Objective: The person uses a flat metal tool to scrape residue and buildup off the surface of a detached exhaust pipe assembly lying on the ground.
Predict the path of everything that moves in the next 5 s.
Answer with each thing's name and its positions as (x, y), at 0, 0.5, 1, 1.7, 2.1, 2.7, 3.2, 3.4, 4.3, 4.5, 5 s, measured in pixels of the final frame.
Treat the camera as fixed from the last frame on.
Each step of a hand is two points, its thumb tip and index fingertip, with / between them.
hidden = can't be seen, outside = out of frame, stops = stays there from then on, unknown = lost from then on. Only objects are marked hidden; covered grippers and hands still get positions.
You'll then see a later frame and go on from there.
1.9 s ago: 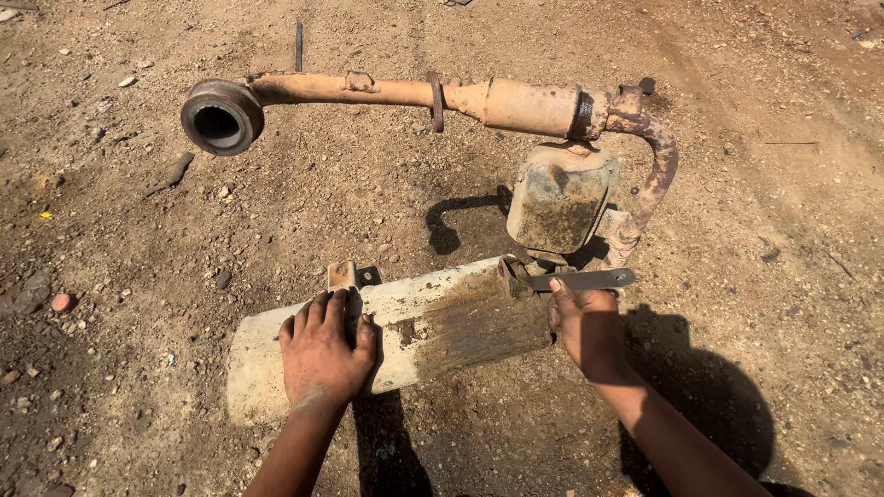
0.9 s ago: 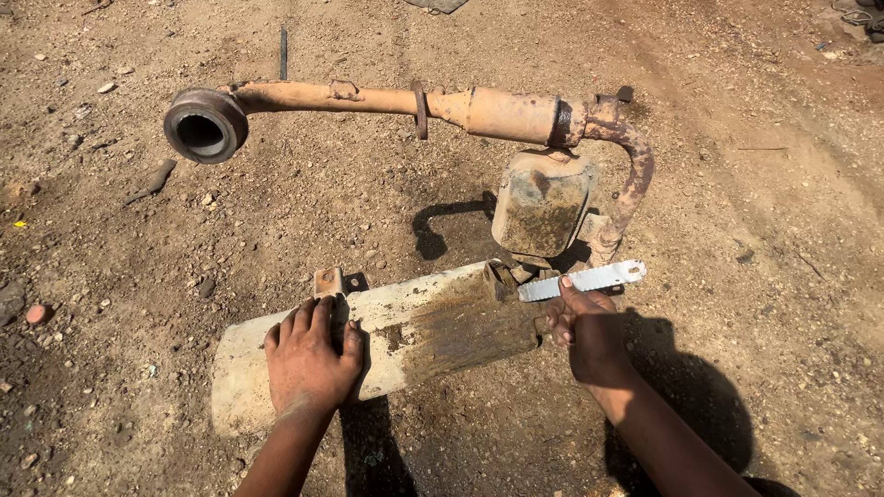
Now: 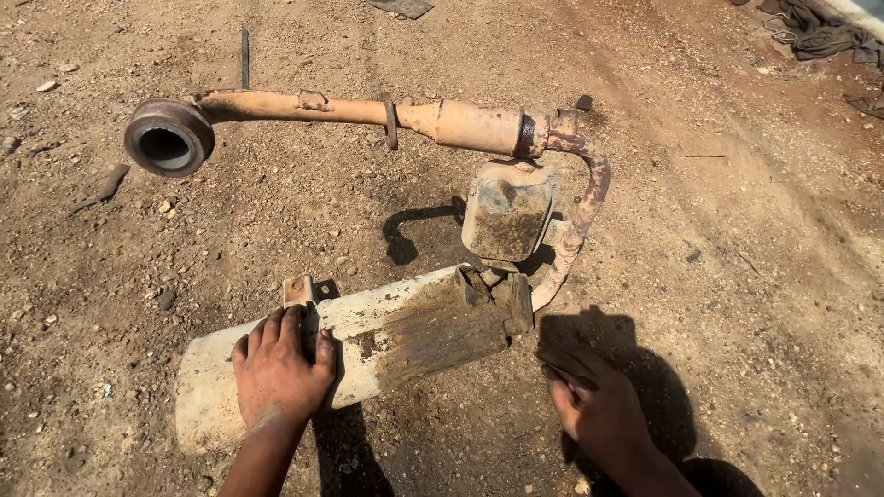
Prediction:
flat metal scraper blade: (569, 377) (540, 321) (581, 312) (524, 335) (543, 293) (516, 317) (499, 349) (480, 360) (478, 354) (482, 349) (458, 447)
left hand: (325, 335)/(286, 305) (323, 338)/(286, 303) (323, 336)/(283, 304) (324, 335)/(284, 305) (324, 334)/(283, 304) (323, 333)/(284, 302) (320, 330)/(286, 297) (318, 330)/(286, 297) (311, 332)/(285, 301) stops
right hand: (550, 376)/(542, 351) (531, 322)/(522, 303) (558, 313)/(553, 304) (525, 340)/(513, 319) (526, 300)/(525, 294) (511, 317)/(505, 305) (509, 355)/(495, 329) (498, 382)/(486, 324) (522, 431)/(480, 370) outside/(434, 472) (505, 457)/(448, 431)

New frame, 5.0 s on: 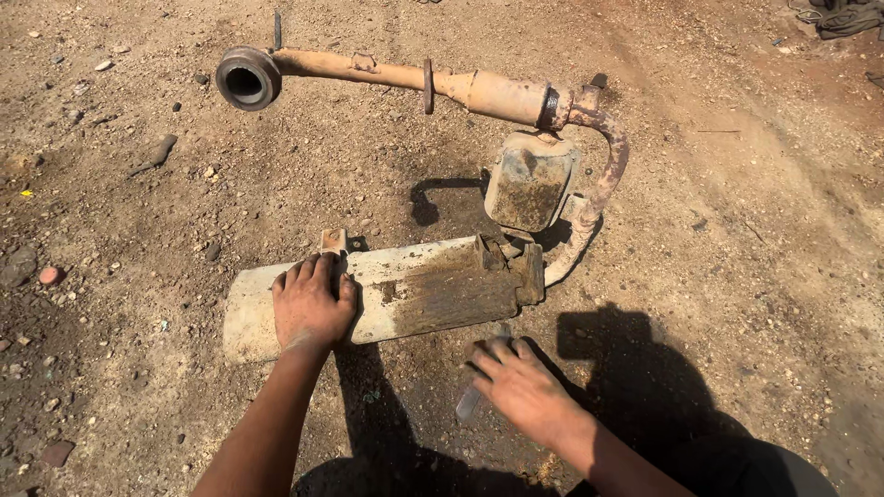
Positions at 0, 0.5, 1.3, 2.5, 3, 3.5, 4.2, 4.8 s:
flat metal scraper blade: (482, 376) (480, 371) (550, 254) (548, 300) (550, 293) (543, 306) (535, 311) (550, 315)
right hand: (523, 390)/(472, 368) (507, 380)/(473, 371) (550, 259)/(566, 256) (550, 296)/(555, 302) (552, 298)/(555, 311) (545, 315)/(547, 319) (543, 296)/(547, 305) (537, 285)/(535, 316)

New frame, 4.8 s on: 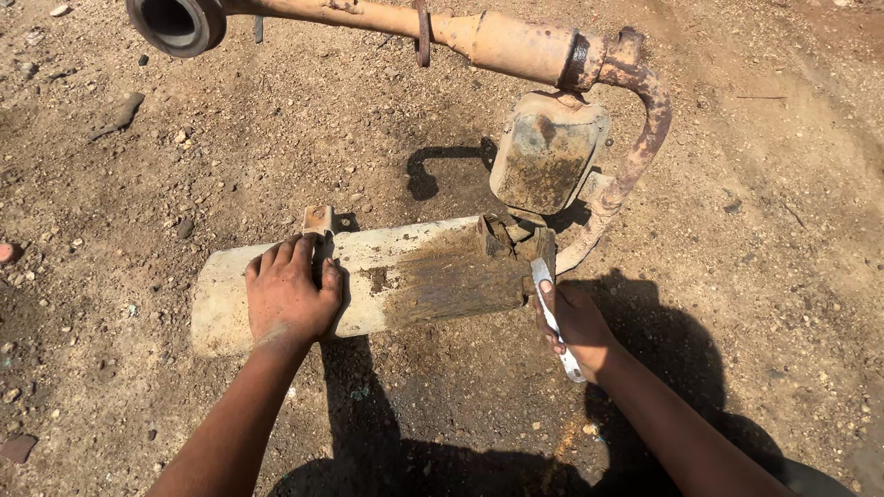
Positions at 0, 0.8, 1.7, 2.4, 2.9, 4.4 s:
flat metal scraper blade: (555, 319) (538, 293) (553, 318) (562, 295) (538, 300) (528, 297)
right hand: (542, 283)/(538, 317) (543, 302)/(550, 307) (535, 285)/(533, 311) (564, 304)/(561, 296) (546, 308)/(554, 300) (535, 305)/(540, 305)

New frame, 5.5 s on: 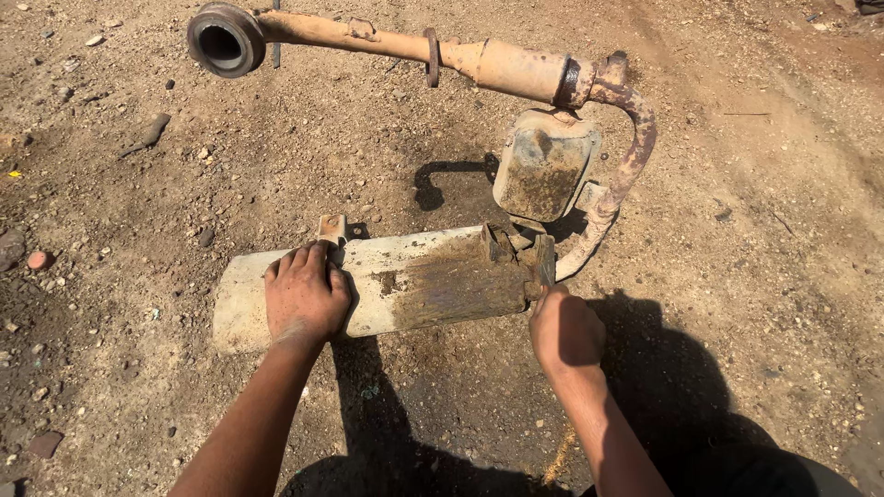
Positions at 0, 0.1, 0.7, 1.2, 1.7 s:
flat metal scraper blade: (539, 304) (536, 298) (552, 301) (625, 284) (554, 266)
right hand: (548, 296)/(557, 307) (544, 293)/(549, 305) (546, 280)/(540, 306) (618, 294)/(614, 287) (555, 271)/(558, 271)

